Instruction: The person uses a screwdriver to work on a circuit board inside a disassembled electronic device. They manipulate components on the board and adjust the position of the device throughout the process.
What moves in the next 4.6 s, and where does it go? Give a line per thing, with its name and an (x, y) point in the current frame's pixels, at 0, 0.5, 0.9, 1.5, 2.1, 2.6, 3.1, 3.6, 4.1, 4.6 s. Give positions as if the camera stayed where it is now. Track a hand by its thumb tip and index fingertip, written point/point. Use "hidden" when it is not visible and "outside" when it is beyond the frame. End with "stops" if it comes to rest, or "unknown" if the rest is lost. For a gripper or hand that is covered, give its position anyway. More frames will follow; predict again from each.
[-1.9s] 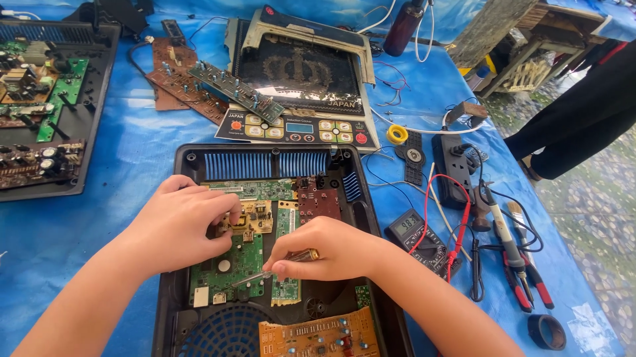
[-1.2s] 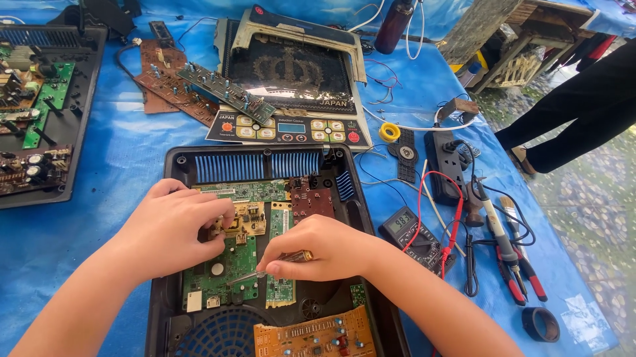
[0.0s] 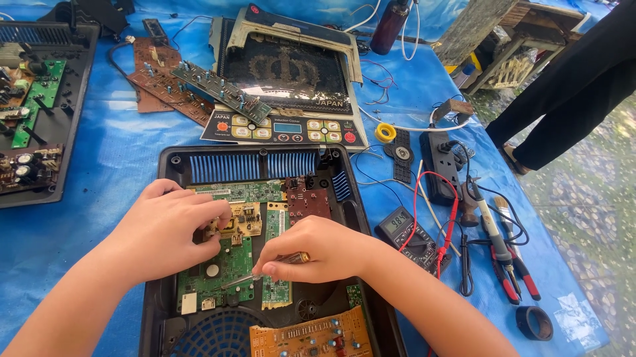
clear-handled tester screwdriver: (266, 270) (267, 270) (267, 270) (266, 272) (266, 272) (266, 274) (268, 271) (311, 236) (308, 244) (308, 250)
left hand: (218, 239)/(211, 236) (215, 238)/(210, 236) (216, 237)/(211, 234) (217, 237)/(208, 237) (216, 241)/(206, 233) (214, 238)/(209, 235) (218, 240)/(209, 225) (217, 241)/(209, 224) (212, 239)/(213, 229) (215, 242)/(215, 220)
right hand: (267, 269)/(256, 275) (268, 270)/(257, 275) (267, 271)/(258, 276) (267, 271)/(258, 277) (267, 272)/(258, 277) (267, 272)/(258, 277) (262, 271)/(263, 279) (304, 207)/(308, 238) (293, 217)/(308, 245) (295, 223)/(304, 247)

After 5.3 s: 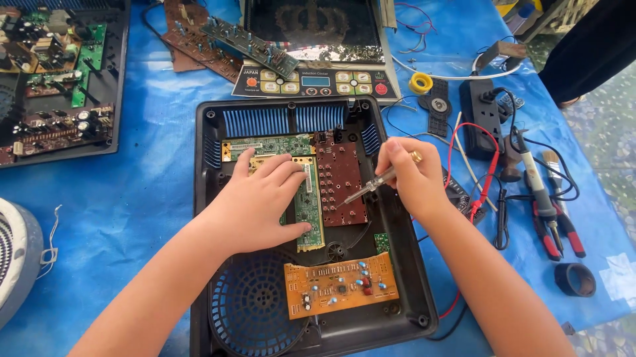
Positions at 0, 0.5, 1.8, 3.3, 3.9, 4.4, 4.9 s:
left hand: (310, 228)/(304, 175) (316, 214)/(310, 161) (313, 218)/(299, 174) (322, 211)/(323, 174) stops
right hand: (388, 139)/(379, 176) (426, 147)/(383, 167) (421, 146)/(383, 172) (359, 175)/(367, 183) (363, 177)/(369, 189) (363, 178)/(368, 191) (366, 173)/(373, 192)

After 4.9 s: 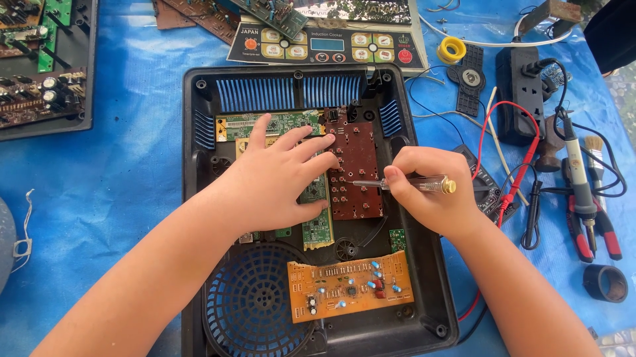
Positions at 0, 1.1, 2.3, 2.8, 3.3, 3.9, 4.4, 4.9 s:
right hand: (388, 166)/(395, 189) (388, 165)/(393, 188) (385, 174)/(393, 197) (384, 169)/(404, 201) (387, 165)/(405, 199) (388, 159)/(401, 192) (384, 159)/(397, 189) (380, 163)/(393, 189)

